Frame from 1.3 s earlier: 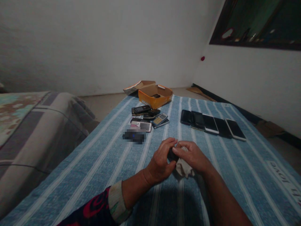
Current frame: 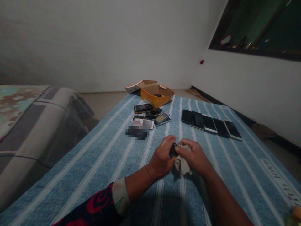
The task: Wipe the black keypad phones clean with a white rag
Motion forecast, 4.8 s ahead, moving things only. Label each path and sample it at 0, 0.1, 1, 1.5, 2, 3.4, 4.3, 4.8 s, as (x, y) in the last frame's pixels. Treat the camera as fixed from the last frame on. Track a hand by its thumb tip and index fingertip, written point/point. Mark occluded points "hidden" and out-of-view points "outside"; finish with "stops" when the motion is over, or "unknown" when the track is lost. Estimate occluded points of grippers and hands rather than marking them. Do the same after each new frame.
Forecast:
white rag: (182, 162) (182, 163) (184, 165) (183, 164) (186, 156) (177, 152) (180, 150) (176, 150)
left hand: (177, 154)/(177, 140) (177, 154)/(178, 140) (178, 155)/(178, 141) (179, 155)/(178, 142) (175, 152)/(177, 139) (179, 155)/(181, 150) (177, 154)/(179, 148) (181, 156)/(179, 151)
right hand: (175, 149)/(179, 153) (175, 149)/(179, 153) (177, 152)/(180, 153) (176, 150)/(180, 152) (183, 139)/(184, 144) (183, 149)/(176, 148) (182, 155)/(172, 142) (182, 150)/(174, 152)

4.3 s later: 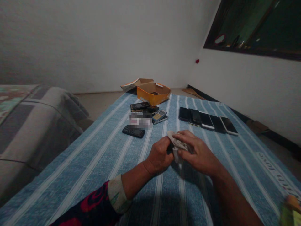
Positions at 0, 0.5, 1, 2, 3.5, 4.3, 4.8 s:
white rag: (178, 146) (174, 146) (175, 141) (175, 145) (178, 144) (182, 152) (184, 149)
right hand: (181, 151)/(169, 139) (179, 146)/(172, 149) (180, 142)/(172, 139) (182, 146)/(175, 147) (176, 143)/(177, 144) (177, 152)/(180, 150) (180, 147)/(180, 145)

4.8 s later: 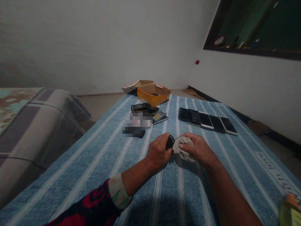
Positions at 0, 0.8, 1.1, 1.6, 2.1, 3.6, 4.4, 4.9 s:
black keypad phone: (169, 143) (172, 144) (172, 142) (175, 147) (174, 144) stops
white rag: (182, 148) (184, 148) (181, 147) (186, 145) (184, 143) (175, 142) (179, 145) (177, 143)
left hand: (172, 146)/(172, 139) (176, 148)/(175, 139) (178, 149)/(175, 142) (174, 149)/(172, 147) (174, 147)/(170, 149) (172, 147)/(172, 151) stops
right hand: (178, 146)/(179, 144) (180, 149)/(179, 142) (178, 146)/(176, 141) (183, 142)/(182, 141) (184, 135)/(182, 136) (176, 136)/(172, 142) (178, 135)/(176, 141) (176, 136)/(173, 142)

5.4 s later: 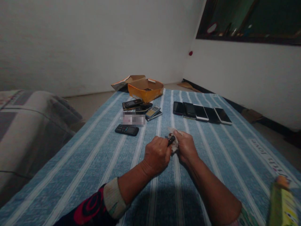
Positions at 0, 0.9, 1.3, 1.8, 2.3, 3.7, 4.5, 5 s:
white rag: (174, 141) (172, 140) (175, 141) (170, 140) (176, 141) (174, 139) (179, 136) (178, 132)
right hand: (173, 129)/(171, 134) (172, 131)/(168, 139) (173, 130)/(171, 136) (170, 132)/(166, 139) (174, 130)/(172, 135) (175, 128)/(172, 130) (180, 126)/(179, 129) (178, 132)/(177, 129)

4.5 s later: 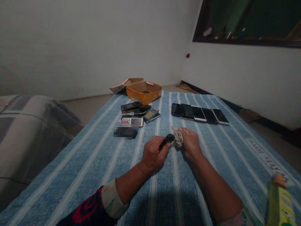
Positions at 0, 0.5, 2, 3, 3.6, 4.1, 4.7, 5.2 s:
white rag: (177, 137) (177, 134) (173, 141) (174, 138) (172, 139) (169, 141) (171, 140) (170, 134)
right hand: (178, 127)/(178, 131) (176, 134)/(175, 131) (171, 132)/(172, 139) (173, 132)/(173, 133) (169, 136)/(168, 136) (168, 132)/(169, 140) (169, 131)/(169, 137) (172, 128)/(168, 132)

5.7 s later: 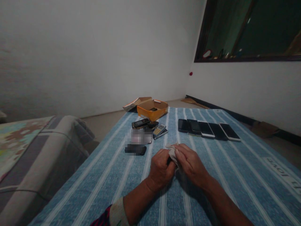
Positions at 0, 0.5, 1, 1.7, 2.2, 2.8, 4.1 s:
black keypad phone: (169, 161) (169, 162) (165, 162) (172, 143) (168, 147) (169, 146) (163, 153)
white rag: (173, 154) (171, 156) (167, 159) (182, 145) (171, 141) (175, 145) (165, 150)
left hand: (175, 157)/(175, 162) (171, 160)/(171, 165) (165, 162)/(165, 167) (175, 144)/(175, 146) (169, 146)/(169, 150) (170, 146)/(172, 149) (164, 153)/(164, 156)
right hand: (175, 151)/(167, 154) (172, 154)/(168, 159) (170, 155)/(169, 160) (182, 134)/(180, 136) (171, 138)/(171, 139) (175, 136)/(172, 139) (167, 146)/(165, 150)

